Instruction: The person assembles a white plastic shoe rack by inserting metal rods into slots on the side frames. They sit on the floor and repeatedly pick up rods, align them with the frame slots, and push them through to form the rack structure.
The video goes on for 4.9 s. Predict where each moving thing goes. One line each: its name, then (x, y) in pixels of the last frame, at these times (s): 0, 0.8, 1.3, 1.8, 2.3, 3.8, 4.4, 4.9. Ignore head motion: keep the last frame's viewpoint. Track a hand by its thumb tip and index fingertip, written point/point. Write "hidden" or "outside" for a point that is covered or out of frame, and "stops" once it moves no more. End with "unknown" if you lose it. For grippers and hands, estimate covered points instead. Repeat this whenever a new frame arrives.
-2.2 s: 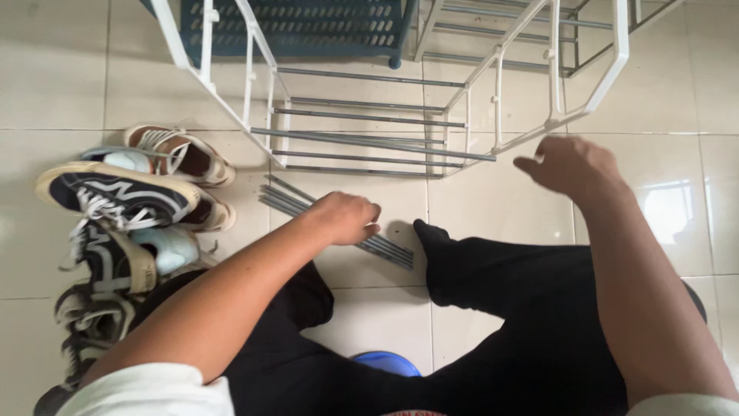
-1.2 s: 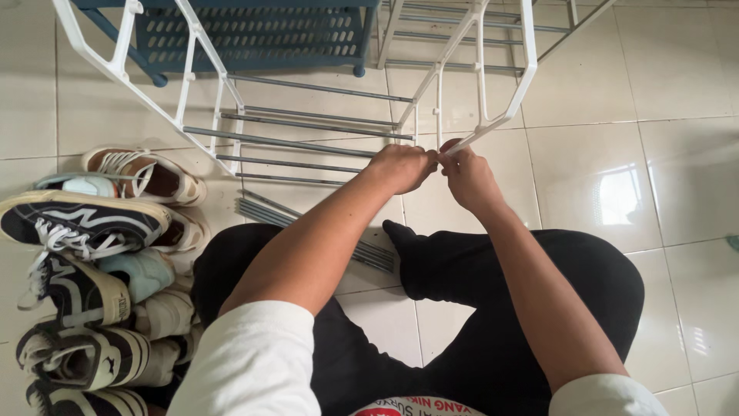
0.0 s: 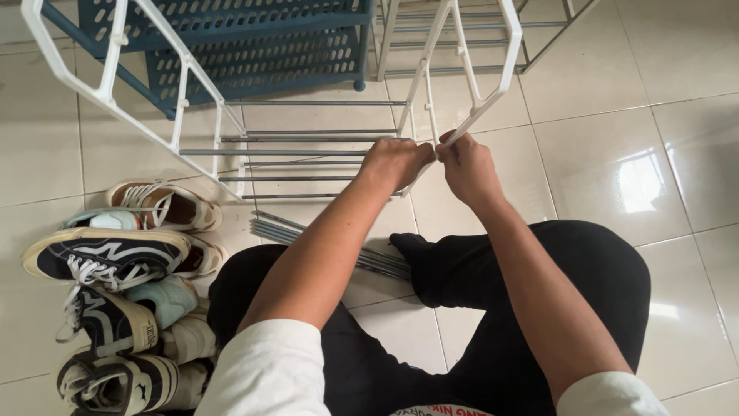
white plastic shoe rack: (306, 116) (298, 142) (305, 149) (299, 150) (303, 149) (298, 136) (303, 132) (296, 137)
gray metal rod: (306, 153) (314, 179) (311, 188) (305, 190) (309, 185) (308, 170) (308, 159) (292, 162)
left hand: (428, 158)/(419, 159) (439, 148)/(431, 154) (430, 160)/(422, 166) (426, 160)/(420, 164) (419, 160)/(417, 166) (245, 186)/(181, 181) (232, 183)/(175, 185) (224, 178)/(164, 177)
right hand: (440, 148)/(445, 142) (446, 136)/(449, 131) (436, 155)/(443, 147) (430, 161)/(435, 157) (429, 157)/(439, 154) (423, 124)/(431, 137) (413, 108)/(428, 122) (418, 124)/(423, 141)

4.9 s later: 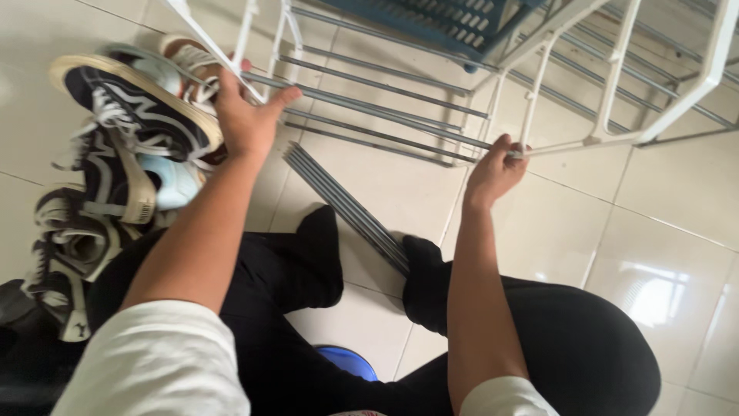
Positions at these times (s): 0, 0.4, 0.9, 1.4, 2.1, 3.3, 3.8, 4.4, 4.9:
white plastic shoe rack: (393, 87) (391, 91) (398, 98) (403, 104) (410, 98) stops
gray metal rod: (381, 112) (382, 122) (395, 126) (400, 134) (385, 125) stops
gray metal rod: hidden hidden hidden hidden hidden (346, 228) (379, 193) (517, 175) (531, 137)
left hand: (300, 89)/(243, 56) (301, 94)/(244, 70) (319, 89)/(227, 60) (329, 101)/(244, 82) (307, 146)/(248, 103) (292, 195)/(284, 170) (286, 178)/(284, 174) (363, 152)/(355, 144) (360, 118)/(343, 61)
right hand: (508, 138)/(501, 156) (504, 138)/(497, 153) (516, 137)/(523, 144) (516, 148)/(523, 155) (421, 205)/(419, 203) (359, 231)/(362, 227) (370, 195)/(373, 190) (483, 179)/(485, 162) (512, 149)/(511, 135)

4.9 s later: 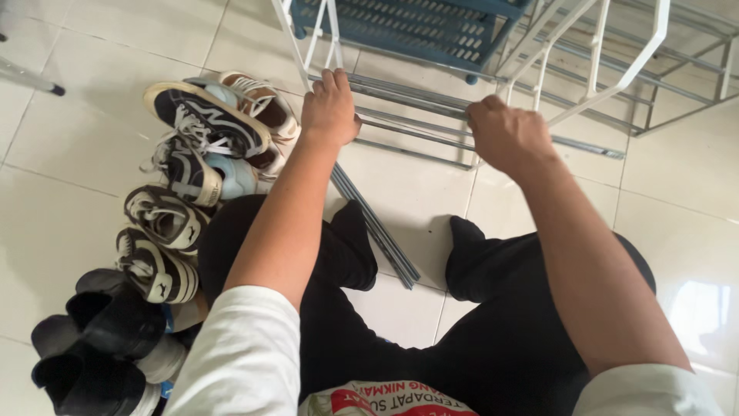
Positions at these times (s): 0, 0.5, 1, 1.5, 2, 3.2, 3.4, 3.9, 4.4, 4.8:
white plastic shoe rack: (425, 92) (423, 94) (446, 123) (455, 132) (449, 133) (440, 124) (440, 126) (440, 120) (438, 127) (442, 133)
gray metal rod: (491, 120) (493, 142) (543, 172) (598, 163) (516, 135) (454, 133) (451, 129) (449, 123) (453, 119) (466, 144)
left hand: (354, 122)/(338, 77) (345, 114)/(340, 81) (366, 127)/(371, 130) (383, 144)/(383, 146) (387, 130)/(378, 115) (331, 98)/(323, 82) (333, 98)/(326, 84) (337, 96)/(329, 94) (339, 99)/(329, 101) (353, 116)/(342, 104)
right hand: (474, 128)/(474, 120) (491, 144)/(473, 125) (515, 173)/(512, 175) (547, 155)/(551, 153) (482, 131)/(484, 129) (444, 136)/(432, 123) (441, 132)/(432, 119) (440, 129)/(434, 117) (425, 121)/(434, 120) (420, 137)/(441, 141)

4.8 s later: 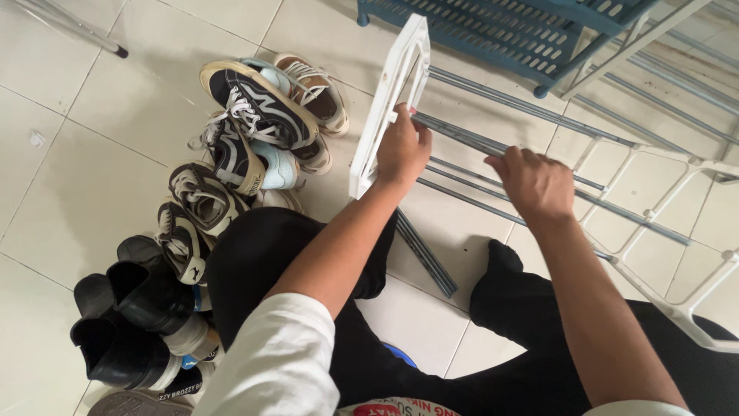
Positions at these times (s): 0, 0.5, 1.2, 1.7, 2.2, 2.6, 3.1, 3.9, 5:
white plastic shoe rack: (514, 156) (519, 168) (523, 168) (523, 168) (534, 173) (524, 173) (525, 167) (521, 167) (515, 162)
left hand: (418, 122)/(409, 108) (416, 128)/(410, 99) (413, 135)/(413, 108) (418, 141)/(418, 114) (430, 139)/(424, 114) (423, 117)/(422, 114) (424, 111)/(422, 112) (423, 103)/(426, 110) (441, 97)/(421, 91)
right hand: (492, 160)/(516, 168) (482, 144)/(497, 150) (456, 134)/(468, 139) (442, 136)/(455, 139) (445, 123)/(452, 141) (438, 133)/(450, 135) (439, 128)/(452, 127) (445, 133)/(462, 134) (455, 126)/(472, 131)

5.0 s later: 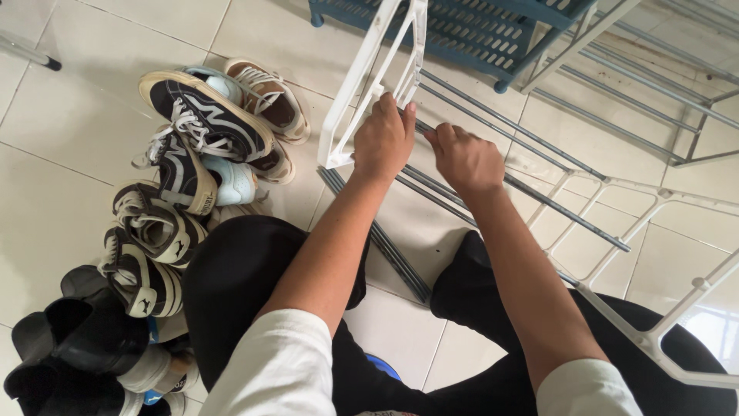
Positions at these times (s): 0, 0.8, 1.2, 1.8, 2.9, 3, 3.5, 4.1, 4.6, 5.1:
white plastic shoe rack: (491, 171) (493, 178) (502, 181) (499, 180) (504, 179) (491, 178) (489, 169) (470, 165) (440, 162) (436, 162)
gray metal rod: (512, 181) (507, 197) (512, 193) (519, 185) (500, 170) (490, 172) (500, 171) (470, 165) (442, 167) (445, 163)
left hand: (412, 105)/(391, 98) (413, 109)/(395, 101) (416, 105)/(401, 100) (408, 103)/(397, 111) (395, 89)/(386, 98) (393, 89)/(383, 98) (386, 94)/(376, 107) (418, 117)/(390, 89) (538, 220)/(517, 207) (540, 205)/(514, 196)
right hand: (428, 136)/(446, 140) (435, 144)/(444, 149) (438, 133)/(447, 142) (437, 134)/(445, 144) (543, 241)/(564, 240) (563, 243)/(597, 242) (618, 233)/(606, 219) (598, 222)/(594, 217) (579, 212)/(567, 206) (578, 213)/(568, 204)

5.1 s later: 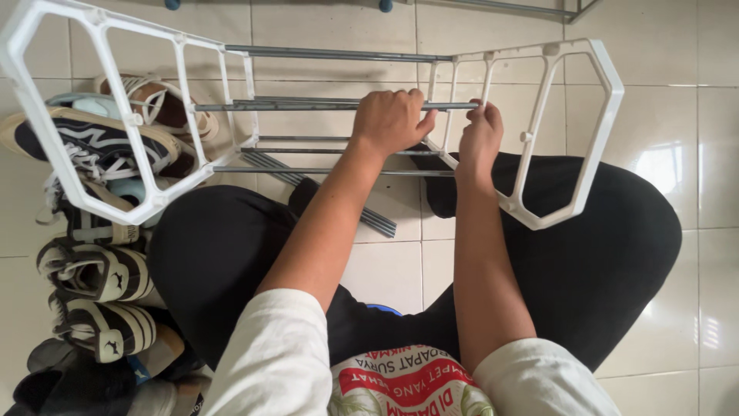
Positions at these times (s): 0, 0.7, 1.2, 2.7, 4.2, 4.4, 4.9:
white plastic shoe rack: (335, 110) (336, 112) (335, 108) (345, 102) (346, 97) stops
gray metal rod: (337, 106) (335, 109) (333, 107) (335, 95) (345, 93) stops
left hand: (432, 110)/(407, 111) (431, 113)/(409, 114) (434, 115)/(410, 113) (221, 79)/(181, 89) (229, 76)/(201, 79) (214, 71)/(208, 83) (208, 75)/(211, 89)
right hand: (481, 106)/(471, 101) (482, 101)/(476, 97) (480, 96)/(474, 97) (460, 81)/(475, 94) (457, 85)/(483, 89) (454, 84)/(479, 90) (469, 90)/(474, 97)

